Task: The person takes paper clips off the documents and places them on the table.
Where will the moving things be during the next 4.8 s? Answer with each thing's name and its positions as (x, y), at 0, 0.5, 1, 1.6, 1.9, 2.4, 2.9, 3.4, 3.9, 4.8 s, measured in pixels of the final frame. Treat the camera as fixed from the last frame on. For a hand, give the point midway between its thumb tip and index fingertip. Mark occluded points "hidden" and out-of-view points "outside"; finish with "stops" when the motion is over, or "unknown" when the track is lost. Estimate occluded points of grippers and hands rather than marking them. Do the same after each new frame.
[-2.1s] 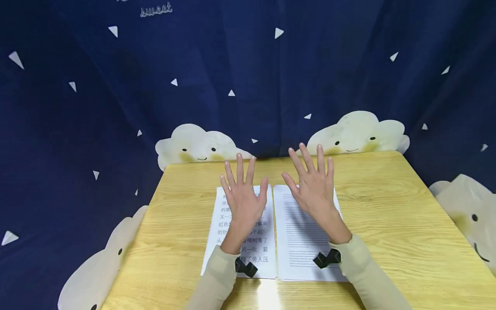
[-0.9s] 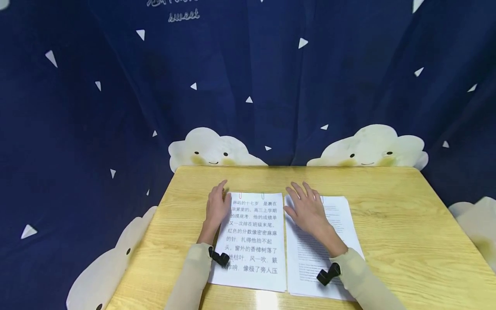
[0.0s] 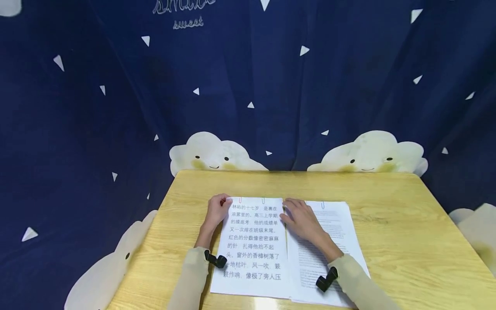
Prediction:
clipped document with large Chinese text: (253, 244) (249, 235) (249, 222) (258, 217) (276, 228) (291, 238) (299, 242) (301, 244) (304, 245) (305, 244)
green paper clip: (263, 201) (253, 188) (257, 173) (267, 163) (282, 170) (303, 183) (311, 187) (315, 191) stops
left hand: (234, 200) (223, 189) (221, 174) (225, 165) (241, 173) (262, 182) (270, 186) (274, 187) stops
right hand: (284, 208) (286, 202) (298, 188) (309, 179) (314, 176) (311, 182) (312, 185) (317, 187) stops

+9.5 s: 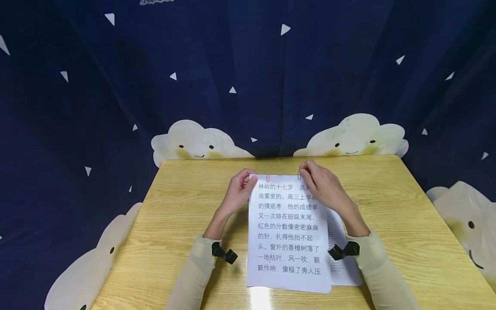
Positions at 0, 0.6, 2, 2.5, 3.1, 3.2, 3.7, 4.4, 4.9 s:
green paper clip: (299, 177) (298, 176) (299, 174) (300, 173) (304, 172) (305, 172) (309, 170) (314, 168) (318, 167)
right hand: (303, 171) (302, 172) (304, 170) (305, 170) (308, 169) (309, 169) (313, 167) (318, 166) (321, 165)

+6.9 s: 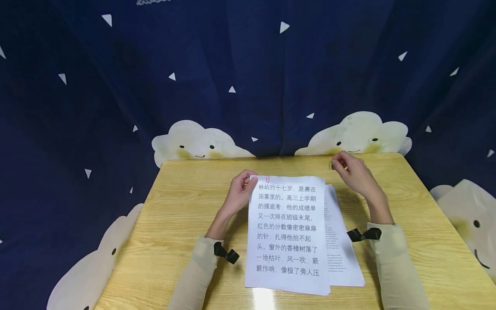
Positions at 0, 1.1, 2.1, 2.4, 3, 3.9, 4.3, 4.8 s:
green paper clip: (330, 165) (336, 168) (338, 171) (338, 173) (338, 176) (338, 180) stops
right hand: (335, 162) (340, 164) (341, 168) (342, 169) (343, 172) (342, 177) stops

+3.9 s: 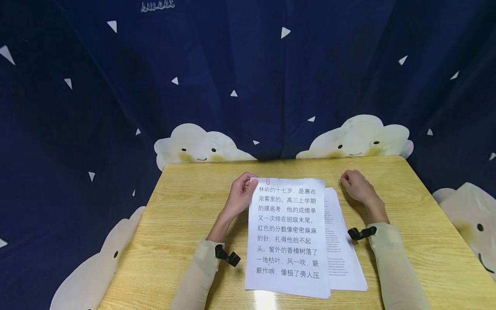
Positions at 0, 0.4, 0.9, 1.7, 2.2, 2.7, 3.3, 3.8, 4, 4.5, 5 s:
right hand: (344, 180) (344, 180) (346, 180) (348, 181) (350, 181) (349, 180) (350, 179) (348, 174) (346, 171) (340, 167) (330, 166)

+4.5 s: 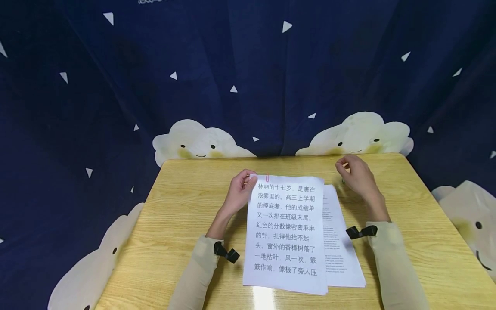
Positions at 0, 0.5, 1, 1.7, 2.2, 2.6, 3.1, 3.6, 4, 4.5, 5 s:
clipped document with large Chinese text: (285, 232) (284, 231) (285, 232) (287, 233) (290, 234) (290, 234) (293, 237) (294, 239) stops
left hand: (260, 178) (259, 177) (261, 178) (262, 179) (263, 180) (263, 180) (267, 181) (269, 183) stops
right hand: (339, 165) (329, 163) (312, 169) (304, 176) (299, 176) (296, 178) (291, 180) (288, 181) (286, 182) stops

